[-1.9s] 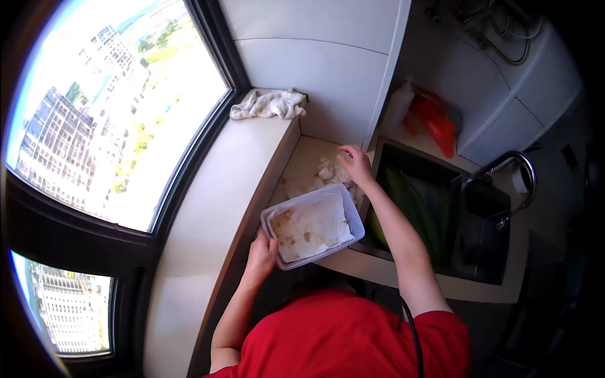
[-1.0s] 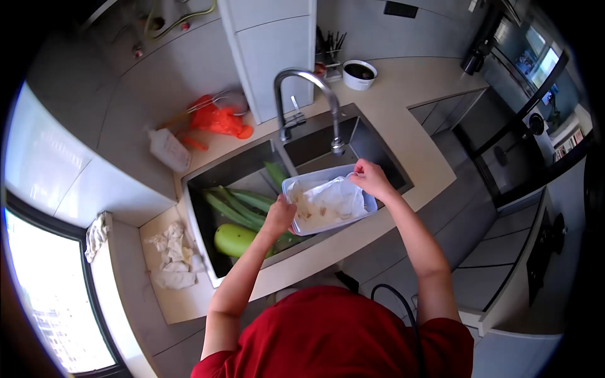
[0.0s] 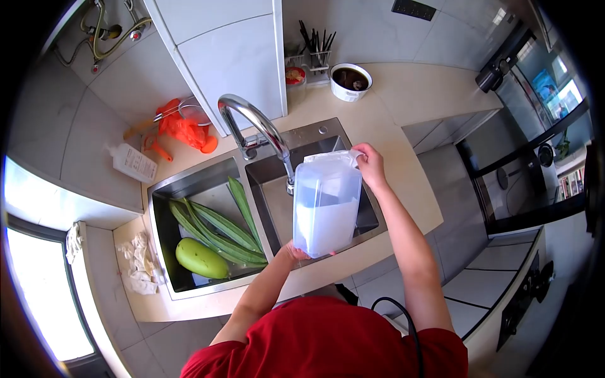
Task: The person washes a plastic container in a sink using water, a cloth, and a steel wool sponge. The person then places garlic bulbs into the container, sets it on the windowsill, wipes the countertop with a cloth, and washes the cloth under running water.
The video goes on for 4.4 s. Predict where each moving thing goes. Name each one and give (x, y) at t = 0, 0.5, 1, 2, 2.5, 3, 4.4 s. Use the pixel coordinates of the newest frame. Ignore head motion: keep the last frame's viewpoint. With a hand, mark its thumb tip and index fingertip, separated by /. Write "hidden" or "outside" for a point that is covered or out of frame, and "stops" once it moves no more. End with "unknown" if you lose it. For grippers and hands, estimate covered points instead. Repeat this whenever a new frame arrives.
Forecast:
translucent plastic container: (326, 206) (341, 221) (315, 206) (293, 184) (298, 195) (293, 199) (298, 201)
white paper towel: (335, 157) (353, 168) (392, 167) stops
white paper towel: (325, 227) (326, 219) (303, 211) (354, 185) (378, 170) (374, 173) (374, 173)
left hand: (315, 221)/(330, 222) (307, 232)/(314, 234) (285, 219)/(280, 208) (272, 210)/(272, 181) (278, 216)/(265, 190) (276, 215)/(259, 189) (276, 220)/(257, 216)
right hand: (359, 153)/(355, 147) (378, 155)/(377, 151) (339, 197)/(340, 189) (363, 188)/(366, 182) (392, 155)/(398, 142) (348, 173)/(345, 169) (302, 235)/(295, 227)

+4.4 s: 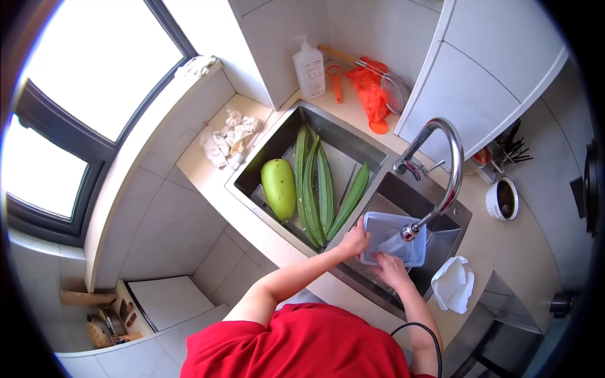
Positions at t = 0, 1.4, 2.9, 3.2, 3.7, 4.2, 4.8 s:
translucent plastic container: (394, 239) (392, 239) (391, 241) (390, 239) (390, 238) (387, 247) (388, 252)
white cleaning cloth: (216, 151) (213, 139) (385, 242) (385, 230) (384, 249) (399, 235) (393, 243)
left hand: (367, 233)/(358, 213) (196, 133)/(198, 135) (379, 230)/(364, 218) (380, 226)/(363, 214) (380, 224)/(365, 206) (374, 242)/(364, 218) (376, 246)/(364, 221)
right hand: (372, 264)/(374, 253) (376, 261)/(375, 262) (377, 252)/(388, 237) (367, 241)/(371, 231) (383, 257)/(386, 251) (397, 232)/(397, 234) (393, 236)/(396, 233)

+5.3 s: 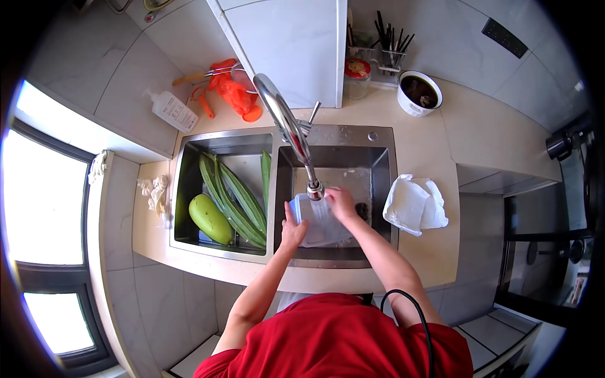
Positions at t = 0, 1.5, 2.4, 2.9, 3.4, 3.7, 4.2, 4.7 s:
white cleaning cloth: (329, 197) (341, 206) (343, 184) (323, 202) (340, 191) (344, 196) (339, 193) (351, 185)
left hand: (306, 222)/(283, 202) (302, 220)/(281, 206) (314, 208)/(311, 214) (298, 202)/(298, 214) (290, 203)/(289, 219) (296, 203)/(294, 217) (294, 206)/(294, 219) (317, 217)/(314, 219)
right hand: (329, 198)/(325, 193) (346, 191)/(351, 187) (355, 177)/(353, 171) (313, 228)/(306, 218) (340, 207)/(335, 198) (326, 215)/(323, 204) (328, 213)/(324, 208) (350, 189)/(351, 182)

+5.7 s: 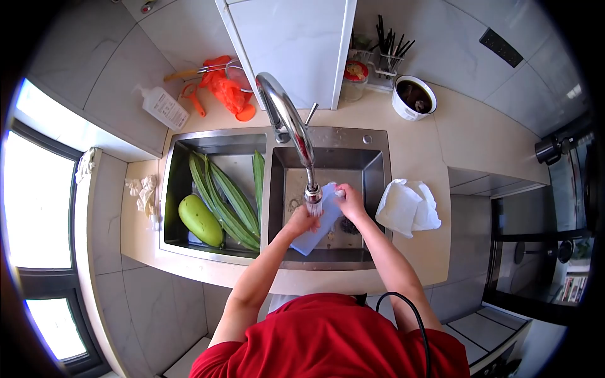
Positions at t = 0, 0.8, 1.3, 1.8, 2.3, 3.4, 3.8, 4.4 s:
translucent plastic container: (319, 219) (322, 213) (312, 212) (312, 207) (314, 210) (320, 200) (330, 209) (323, 196)
white paper towel: (398, 207) (398, 207) (380, 202) (379, 208) stops
white cleaning cloth: (339, 194) (341, 178) (343, 196) (327, 201) (337, 198) (349, 219) (346, 227) (344, 224)
left hand: (323, 213)/(318, 220) (318, 206)/(321, 207) (287, 198)/(293, 204) (297, 195)/(305, 197) (288, 198)/(295, 202) (286, 192)/(299, 190) (298, 188)/(312, 187) (324, 198)/(335, 191)
right hand: (332, 199)/(338, 189) (344, 174)/(339, 170) (338, 207)/(342, 201) (318, 214)/(320, 201) (339, 199)/(339, 196) (354, 218)/(354, 213) (347, 219)/(349, 218) (347, 215)/(348, 212)

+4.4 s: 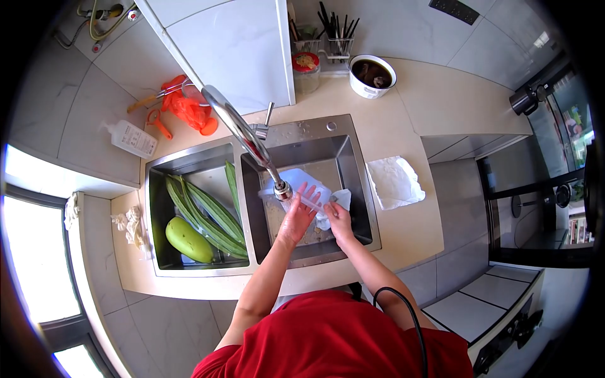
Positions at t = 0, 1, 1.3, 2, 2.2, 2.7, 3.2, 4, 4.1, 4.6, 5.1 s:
translucent plastic container: (297, 192) (288, 196) (286, 195) (292, 195) (298, 206) (309, 202) (314, 199) (282, 211) (283, 211) (299, 219) (303, 220)
white cleaning cloth: (324, 215) (298, 212) (315, 211) (311, 193) (319, 179) (346, 197) (325, 211) (325, 219) (331, 224) (301, 201) (299, 177)
left hand: (295, 194)/(307, 185) (266, 213)/(274, 209) (262, 215)/(270, 213) (268, 207)/(279, 216) (265, 211)/(275, 222) (271, 208)/(286, 201) (301, 214)/(308, 217) (267, 195)/(278, 191) (268, 196)/(279, 192) (289, 200)/(301, 195) (304, 233)/(315, 223)
right hand: (325, 206)/(327, 203) (306, 217)/(302, 208) (325, 200)/(321, 194) (294, 208)/(287, 199) (317, 176)/(315, 171) (344, 186)/(333, 193) (340, 197)/(328, 200) (342, 226)/(345, 220) (340, 222)/(344, 215) (303, 196)/(304, 187) (296, 178)/(294, 172)

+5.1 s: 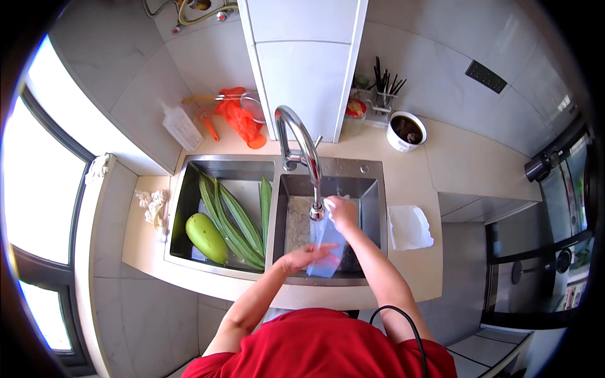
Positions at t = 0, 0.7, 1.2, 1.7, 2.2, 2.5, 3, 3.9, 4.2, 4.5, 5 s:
translucent plastic container: (327, 242) (323, 229) (317, 223) (319, 236) (314, 234) (300, 235) (315, 244) (321, 242) (337, 235) (350, 228) (344, 241)
white cleaning cloth: (331, 205) (348, 220) (340, 248) hidden hidden hidden hidden hidden hidden hidden hidden
left hand: (327, 251)/(336, 246) (307, 229)/(317, 226) (310, 214)/(319, 211) (320, 229)/(318, 225) (281, 242)/(275, 223) (266, 241)/(267, 230) (280, 241)/(282, 230) (285, 244)/(301, 251) (308, 249)/(329, 259) (322, 246)/(345, 256) (306, 264)/(316, 255)
right hand: (329, 205)/(327, 200) (347, 208)/(346, 211) (337, 250)/(346, 237) (347, 238)/(353, 226) (349, 235)/(343, 230) (337, 228)/(334, 230) (324, 227)/(324, 216) (325, 190)/(320, 184) (347, 188)/(337, 195) (372, 179)/(358, 187) (371, 194)/(355, 200)

